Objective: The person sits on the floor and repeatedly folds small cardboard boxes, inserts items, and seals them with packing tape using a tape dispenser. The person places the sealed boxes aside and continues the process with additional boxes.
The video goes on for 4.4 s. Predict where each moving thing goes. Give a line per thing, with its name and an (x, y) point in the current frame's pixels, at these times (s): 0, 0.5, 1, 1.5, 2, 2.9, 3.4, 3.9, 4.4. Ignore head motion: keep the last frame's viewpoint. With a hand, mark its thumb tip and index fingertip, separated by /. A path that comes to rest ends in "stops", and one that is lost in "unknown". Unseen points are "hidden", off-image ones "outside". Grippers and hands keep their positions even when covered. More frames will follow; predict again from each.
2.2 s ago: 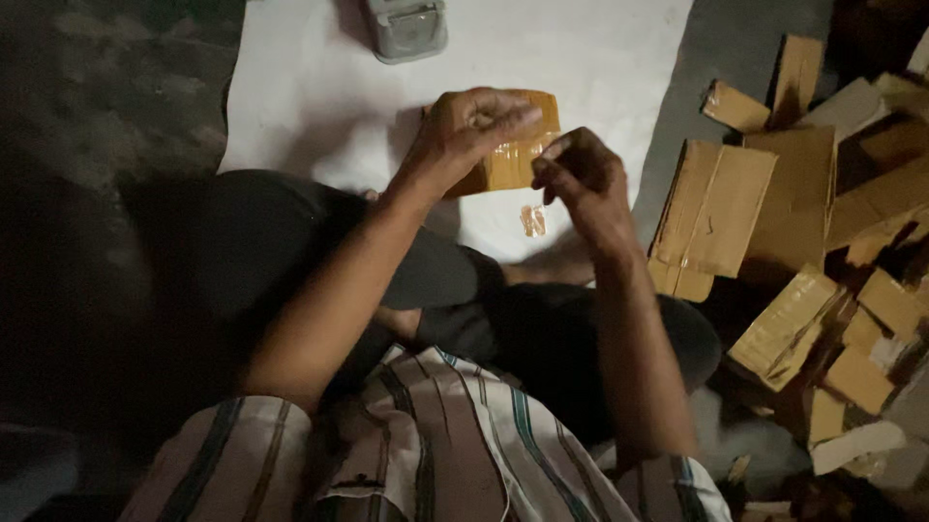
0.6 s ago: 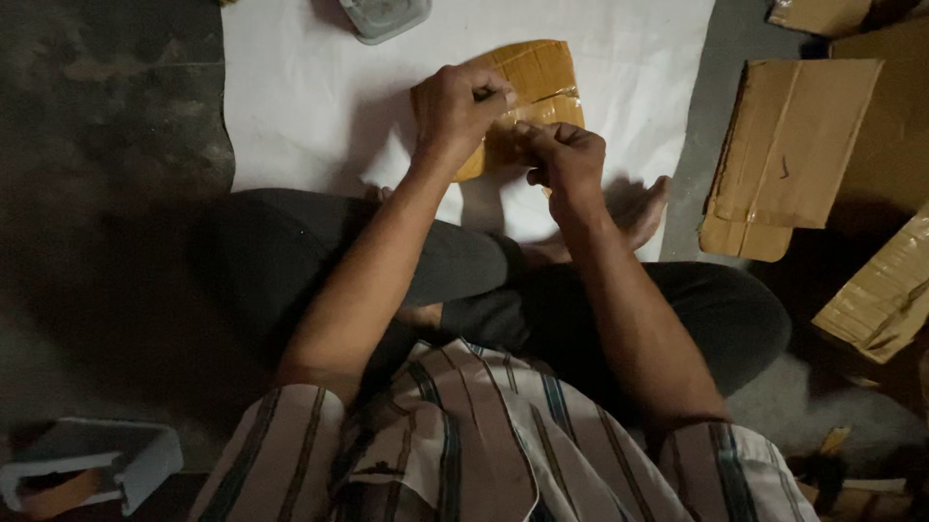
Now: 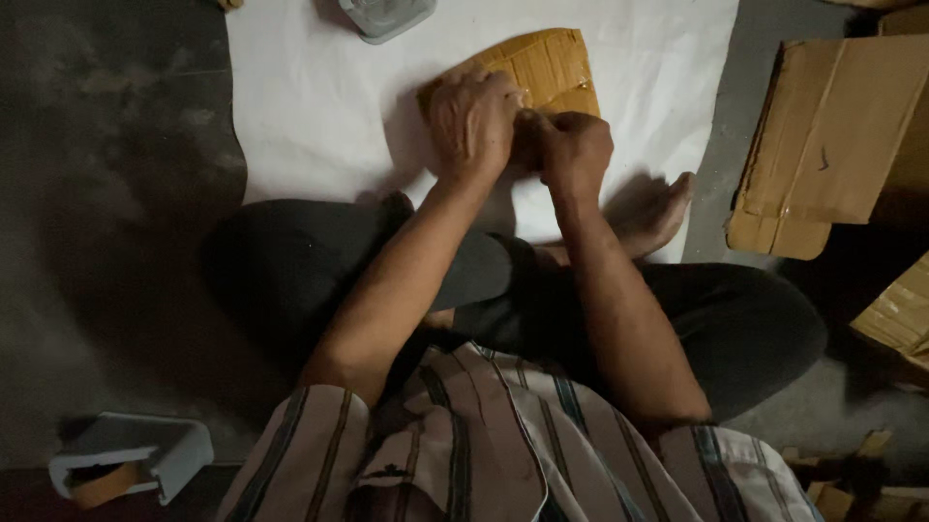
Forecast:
yellow-brown taped cardboard box: (523, 94) (525, 93) (522, 97) (507, 98) (502, 103) (529, 44) (528, 85) (520, 105) (513, 110)
left hand: (516, 95)/(502, 98) (517, 109)/(507, 88) (486, 86)/(481, 28) (508, 148)/(507, 66) (517, 185)/(539, 88) (475, 109)/(466, 60) (503, 150)/(466, 82) (501, 169)/(500, 44) (501, 176)/(504, 51)
right hand: (532, 109)/(538, 124) (538, 123)/(620, 112) (532, 126)/(611, 101) (558, 121)/(595, 103) (559, 112)/(607, 93) (599, 100)/(607, 91) (566, 114)/(589, 54) (547, 166)/(546, 43) (525, 148)/(533, 43)

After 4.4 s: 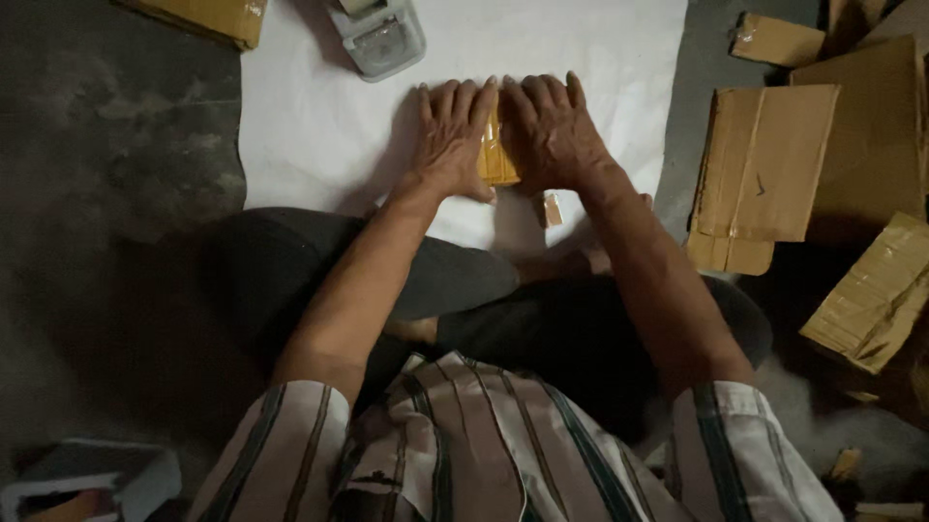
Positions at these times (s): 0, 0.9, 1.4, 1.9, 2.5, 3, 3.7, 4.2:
yellow-brown taped cardboard box: (498, 135) (511, 125) (477, 131) (471, 132) (489, 139) (483, 145) (478, 161) (478, 148)
left hand: (488, 195)/(487, 80) (488, 187)/(481, 80) (511, 193)/(509, 73) (509, 197)/(510, 72) (501, 200)/(462, 78) (454, 197)/(423, 98) (456, 209)/(466, 100) (443, 202)/(453, 94)
right hand: (509, 169)/(512, 73) (591, 141)/(591, 128) (548, 152)/(542, 153) (532, 135)/(546, 117) (533, 129)/(543, 99) (503, 162)/(538, 98) (474, 179)/(492, 107) (490, 167)/(520, 83)

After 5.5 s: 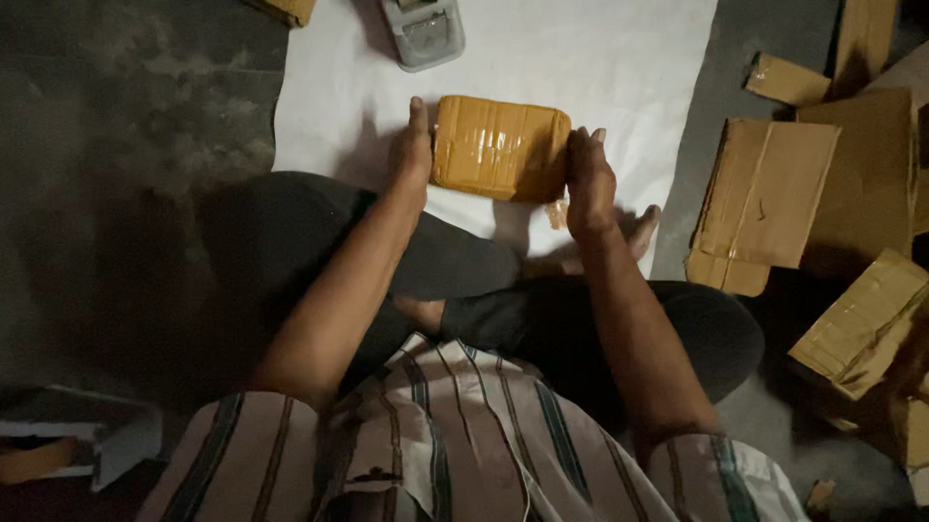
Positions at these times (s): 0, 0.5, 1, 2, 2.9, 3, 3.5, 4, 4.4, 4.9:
yellow-brown taped cardboard box: (501, 148) (505, 149) (512, 155) (512, 145) (523, 152) (522, 151) (517, 148) stops
left hand: (418, 98)/(437, 129) (434, 101)/(438, 102) (472, 117)/(451, 112) (457, 144)/(441, 103) (486, 208)/(493, 99) (492, 211)/(496, 97) (495, 209)/(514, 97) (499, 198)/(512, 98) (496, 206)/(507, 95) (492, 204)/(511, 103)
right hand: (604, 136)/(580, 129) (584, 135)/(591, 121) (555, 142)/(591, 119) (510, 154)/(572, 115) (569, 131)/(588, 130) (592, 125)/(601, 129) (565, 125)/(581, 128) (503, 156)/(535, 113) (494, 186)/(514, 128) (493, 188)/(532, 106)

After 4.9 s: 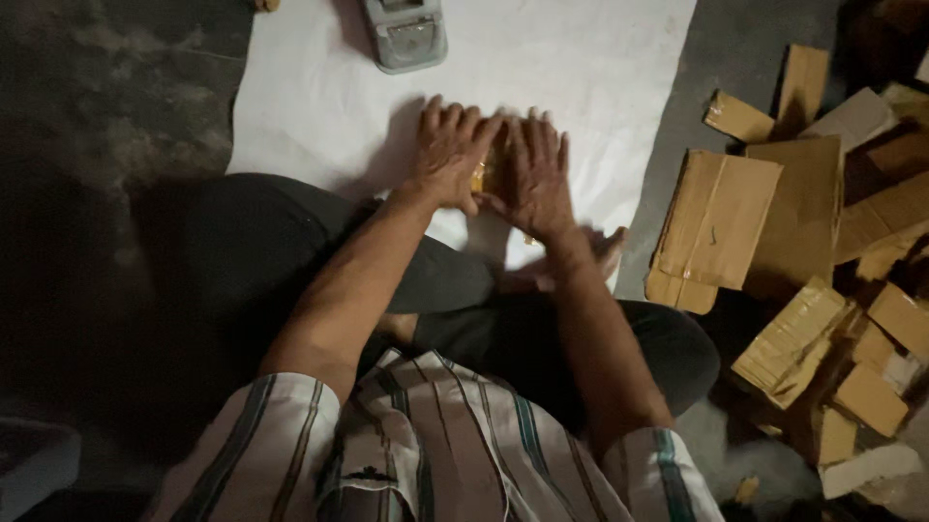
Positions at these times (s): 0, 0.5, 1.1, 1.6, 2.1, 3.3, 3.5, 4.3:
yellow-brown taped cardboard box: (493, 160) (491, 176) (486, 162) (503, 146) (497, 122) (501, 125) (508, 124) (499, 122)
left hand: (468, 212)/(495, 111) (483, 213)/(499, 139) (484, 149)/(489, 141) (479, 123)/(433, 86) (484, 182)/(490, 58) (474, 177)/(486, 55) stops
right hand: (471, 197)/(515, 117) (518, 212)/(534, 121) (529, 179)/(536, 132) (539, 132)/(574, 99) (502, 192)/(547, 70) (523, 201)/(579, 89) (558, 146)/(601, 81) (531, 130)/(567, 68)

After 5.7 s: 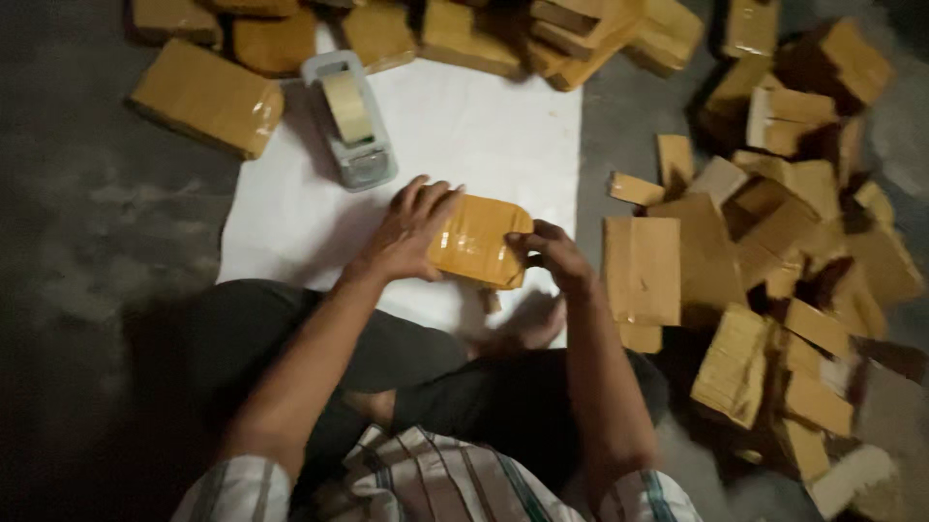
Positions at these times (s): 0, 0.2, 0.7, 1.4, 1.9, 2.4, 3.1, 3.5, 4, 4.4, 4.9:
yellow-brown taped cardboard box: (476, 239) (484, 230) (514, 193) (274, 102) (269, 116) stops
small cardboard box with loose flaps: (666, 35) (666, 35) (666, 35) (666, 35) (666, 35) (666, 35) (666, 35) (658, 65) (650, 97) (653, 92) (662, 121)
left hand: (432, 280)/(458, 190) (448, 266)/(442, 179) (484, 351)/(466, 343) (493, 354)/(476, 358) (487, 359)/(474, 358) (497, 345)/(477, 341) (503, 255)/(505, 218) (515, 252)/(521, 204) (498, 255)/(501, 218) (505, 257)/(503, 216) (500, 263)/(502, 224)
right hand: (522, 237)/(513, 234) (533, 239)/(533, 234) (539, 227)/(547, 229) (307, 149)/(311, 144) (442, 290)/(434, 271) (578, 283)/(578, 270) (603, 191)/(607, 179) (699, 38)/outside (622, 150)/(656, 127) (626, 106)/(651, 88) (620, 124)/(651, 103)

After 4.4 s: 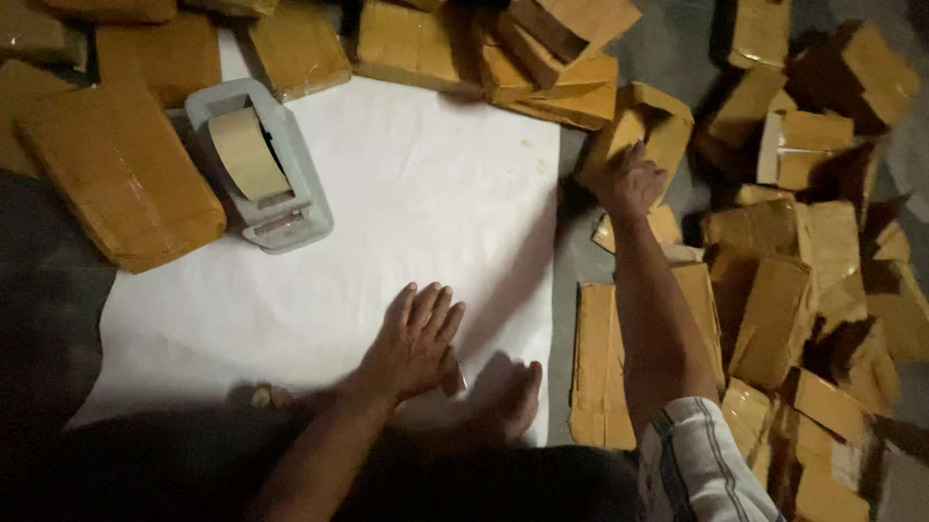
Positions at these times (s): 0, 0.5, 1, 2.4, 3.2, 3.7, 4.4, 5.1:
small cardboard box with loose flaps: (639, 141) (649, 177) (388, 234) (417, 377) (398, 407) (395, 375) (380, 362) (395, 379)
left hand: (461, 357)/(458, 304) (455, 365)/(457, 315) (330, 306)/(318, 300) (402, 422)/(355, 349) (372, 378)/(379, 339) (368, 363)/(391, 319) (344, 338)/(359, 297) (355, 340)/(374, 308)
right hand: (607, 149)/(635, 132) (600, 175)/(635, 151) (475, 346)/(491, 325) (440, 390)/(475, 335) (451, 422)/(444, 349) (412, 451)/(410, 427) (392, 450)/(381, 426) (375, 413)/(380, 343)

